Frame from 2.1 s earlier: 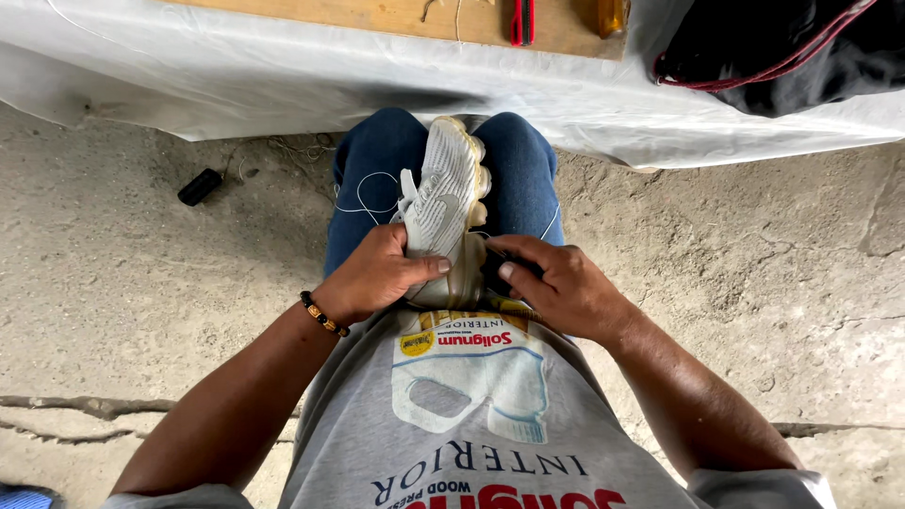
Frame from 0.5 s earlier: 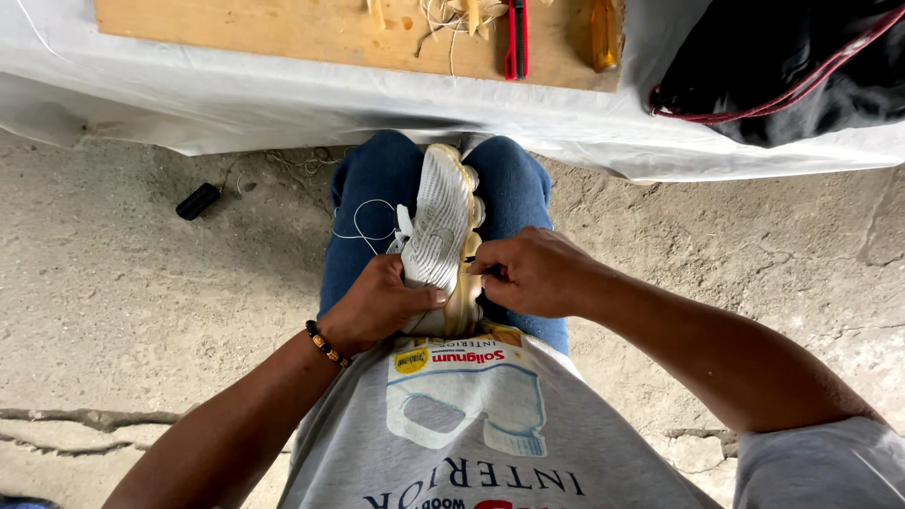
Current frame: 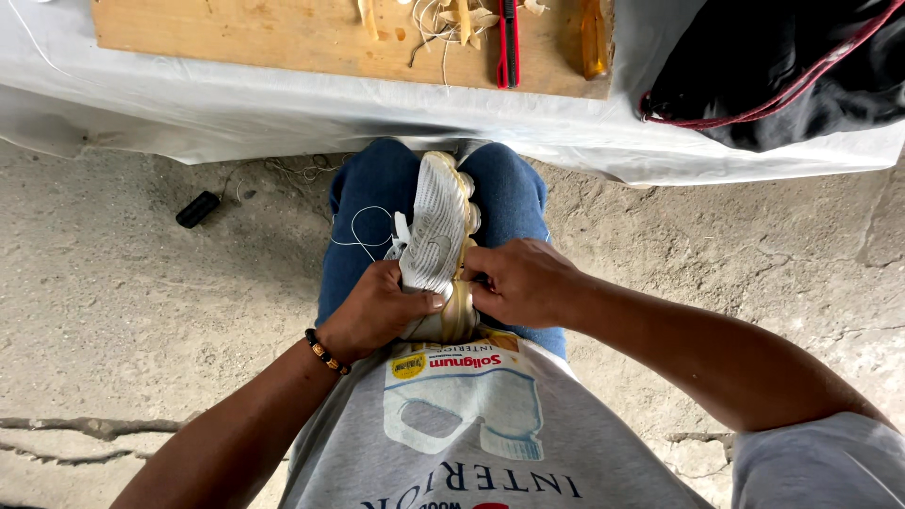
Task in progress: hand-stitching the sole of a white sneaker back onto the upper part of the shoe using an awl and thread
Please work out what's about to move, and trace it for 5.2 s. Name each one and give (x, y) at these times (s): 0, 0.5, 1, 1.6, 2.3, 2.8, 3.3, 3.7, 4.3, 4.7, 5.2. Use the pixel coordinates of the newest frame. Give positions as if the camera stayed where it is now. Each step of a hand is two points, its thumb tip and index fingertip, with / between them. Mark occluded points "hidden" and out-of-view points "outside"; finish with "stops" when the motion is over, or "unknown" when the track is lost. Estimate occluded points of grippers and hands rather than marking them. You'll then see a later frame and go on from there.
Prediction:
dark-handled stitching awl: (478, 280) (482, 264) (473, 270) (478, 272) (486, 279) (484, 276) (481, 268) (590, 276) (558, 262) (515, 270) (487, 282)
white stitching thread: (369, 228) (369, 228) (381, 285) (399, 240) (332, 257) (359, 268) (467, 268) (509, 254) (492, 251) (475, 273) (468, 270)
left hand: (448, 297)/(450, 285) (444, 281)/(444, 263) (349, 293)/(362, 302) (408, 289)/(445, 267) (407, 279)/(415, 260) (321, 264)/(319, 254) (384, 276)/(387, 258) (389, 275)/(392, 273) (362, 282)/(328, 313) (381, 285)/(389, 271) (394, 285)/(386, 262)
right hand: (473, 286)/(467, 282) (472, 279)/(469, 269) (475, 281)/(471, 263) (467, 279)/(469, 270) (467, 281)/(463, 281) (489, 280)/(476, 277) (480, 268)/(475, 260) (600, 263)/(572, 253) (525, 262)/(521, 237) (487, 284)/(493, 286) (442, 293)/(486, 282)

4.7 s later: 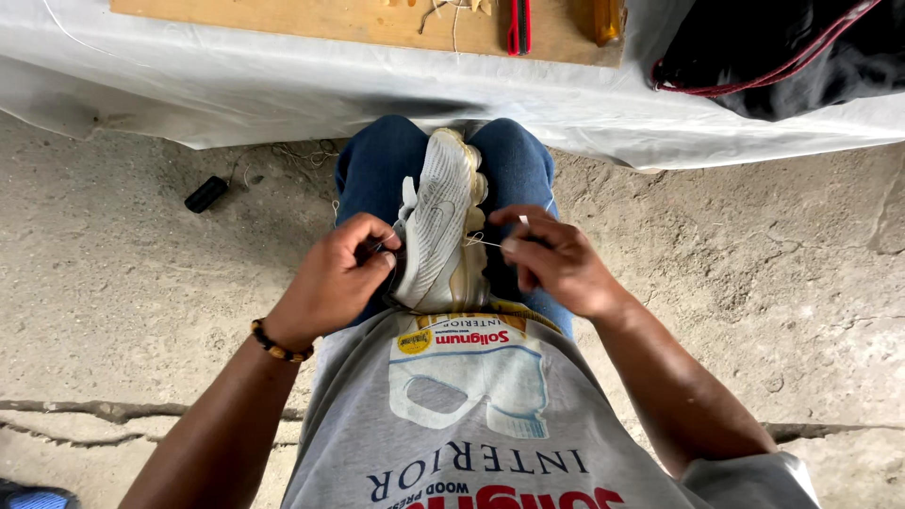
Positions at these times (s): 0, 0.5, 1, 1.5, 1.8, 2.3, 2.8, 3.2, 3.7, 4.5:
white knit sneaker: (443, 223) (444, 222) (444, 223) (448, 223) (449, 221) (454, 203) (438, 204) (461, 176) (463, 214) (451, 225)
dark-handled stitching awl: (526, 238) (497, 252) (497, 253) (557, 243) (516, 268) (576, 202) (561, 154) (608, 155) (681, 164) (895, 159)
white stitching thread: (485, 243) (477, 243) (476, 245) (494, 236) (353, 226) (447, 231) (557, 238) (560, 222) (581, 173) (543, 241)
left hand: (391, 255)/(399, 242) (404, 257)/(396, 235) (374, 235)/(338, 257) (433, 258)/(428, 242) (437, 277)/(440, 262) (469, 266)/(464, 226) (413, 104)/(424, 125) (425, 133)/(437, 142) (492, 280)/(465, 273) (450, 274)/(448, 272)
right hand: (498, 252)/(504, 255) (452, 263)/(496, 254) (453, 263)/(493, 258) (538, 248)/(523, 226) (502, 287)/(493, 257) (566, 199)/(548, 160) (548, 146)/(532, 89) (600, 144)/(578, 118) (664, 167)/(644, 146) (826, 154)/(829, 135)

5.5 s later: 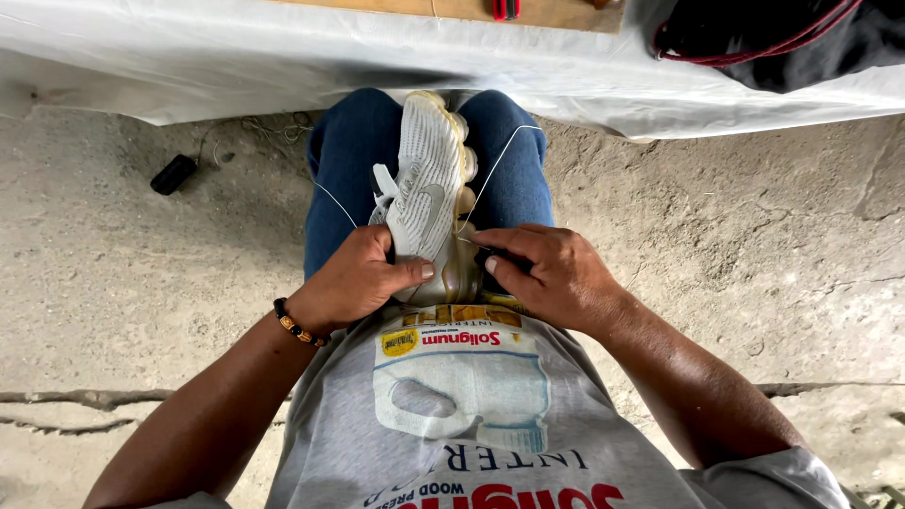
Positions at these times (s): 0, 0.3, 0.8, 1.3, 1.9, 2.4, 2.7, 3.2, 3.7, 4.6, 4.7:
dark-handled stitching awl: (496, 257) (495, 258) (495, 254) (493, 248) (479, 251) (491, 230) (488, 233) (483, 235) (483, 238) (545, 250) (546, 251)
white stitching thread: (498, 161) (498, 161) (498, 161) (498, 161) (498, 161) (360, 242) (374, 241) (507, 170) (507, 164) (499, 227) (500, 229)
left hand: (438, 265)/(445, 256) (441, 262)/(446, 253) (437, 268)/(440, 258) (440, 268)/(436, 267) (442, 267)/(445, 258) (309, 237)/(300, 214) (361, 257)/(359, 237) (379, 248)/(393, 244) (414, 253)/(445, 239) (407, 246)/(394, 249) (409, 245)/(397, 250)
right hand: (489, 257)/(474, 231) (494, 254)/(472, 236) (489, 252)/(473, 247) (486, 253)/(475, 251) (471, 253)/(466, 251) (477, 249)/(476, 238) (472, 249)/(471, 239) (477, 250)/(490, 233) (478, 251)/(486, 234) (550, 223)/(525, 231) (551, 224)/(524, 231)

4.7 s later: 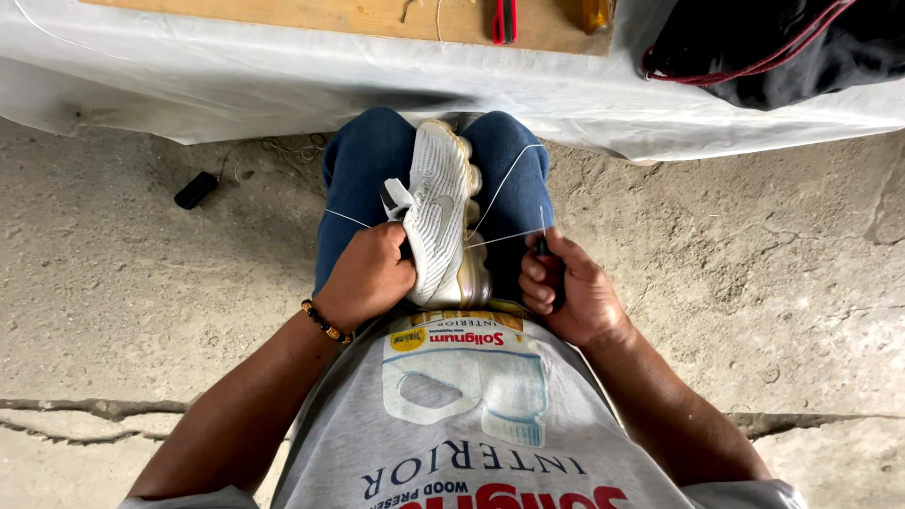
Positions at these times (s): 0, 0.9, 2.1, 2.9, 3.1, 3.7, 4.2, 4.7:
dark-handled stitching awl: (547, 259) (502, 255) (509, 246) (506, 259) (512, 256) (495, 257) (488, 257) (482, 247)
white stitching thread: (503, 238) (352, 216) (500, 182) stops
left hand: (417, 253)/(405, 258) (320, 227)/(314, 197) (290, 199)/(270, 169) (446, 267)/(448, 262) stops
right hand: (552, 232)/(526, 240) (485, 268)/(484, 246) (505, 251)/(495, 239) (504, 256)/(489, 244) (504, 262)/(489, 240) (491, 255)/(472, 238) (487, 251)/(471, 251) (474, 263)/(467, 251)

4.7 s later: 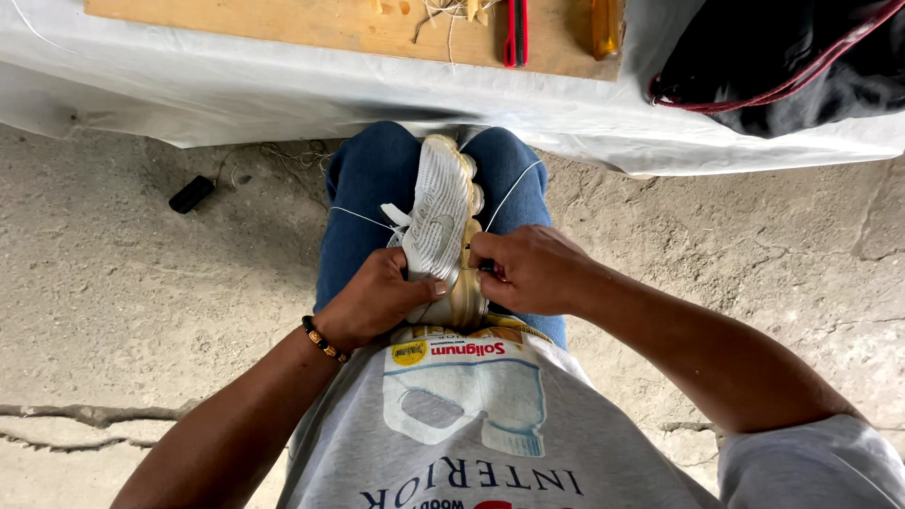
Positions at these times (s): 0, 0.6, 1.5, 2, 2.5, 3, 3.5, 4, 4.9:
dark-handled stitching awl: (488, 266) (491, 260) (487, 261) (512, 262) (515, 273) (524, 267) (513, 286) (491, 250) (517, 269)
white stitching thread: (508, 195) (514, 194) (511, 190) (504, 202) (495, 219) (490, 250) (477, 255) (474, 255) (489, 254)
left hand: (452, 282)/(452, 275) (405, 275)/(395, 263) (417, 270)/(448, 261) (422, 271)/(444, 272) (420, 268)/(417, 268) (412, 268)/(392, 277) (363, 252)/(339, 262) (379, 242)/(374, 220) (401, 247)/(406, 231)
right hand: (479, 282)/(472, 270) (486, 274)/(482, 254) (481, 274)/(480, 258) (476, 274)/(520, 257) (508, 238)/(490, 242) (525, 242)/(507, 248) (495, 260)/(486, 262) (496, 253)/(487, 245) (516, 272)/(495, 276)

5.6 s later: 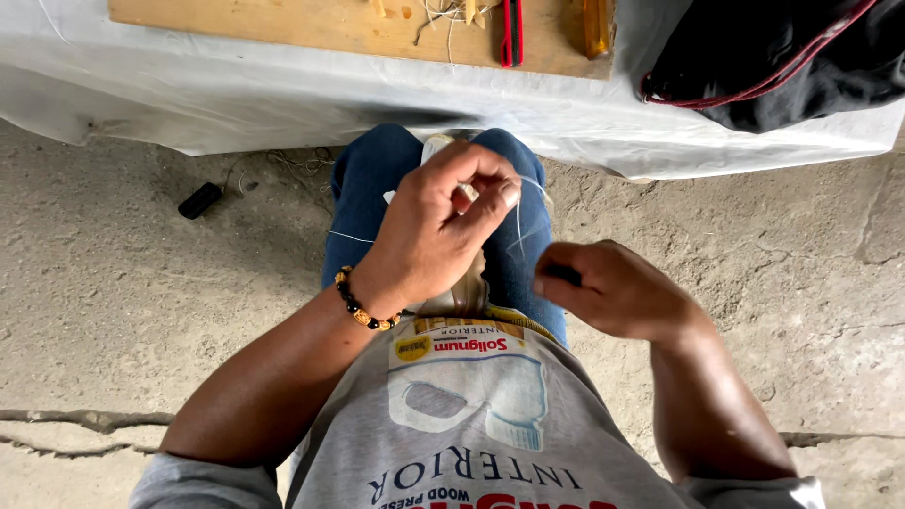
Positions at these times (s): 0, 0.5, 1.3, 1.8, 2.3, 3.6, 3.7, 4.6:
dark-handled stitching awl: (560, 273) (543, 245) (493, 257) (488, 257) (539, 256) (505, 278) (505, 278) (490, 275)
white stitching thread: (518, 212) (498, 253) (496, 230) (497, 229) (491, 249) (507, 246) stops
left hand: (512, 187)/(512, 194) (433, 203)/(449, 180) (369, 253)/(333, 281) (406, 272)/(390, 272) (377, 245)/(346, 219) (454, 288)/(459, 275) (453, 288)/(459, 276) (447, 294)/(449, 282)
right hand: (534, 284)/(540, 293) (527, 237)/(516, 235) (452, 275)/(497, 271) (439, 274)/(493, 274) (505, 256)/(513, 242) (497, 278)/(478, 259) (499, 276)/(475, 259) (489, 274)/(476, 275)

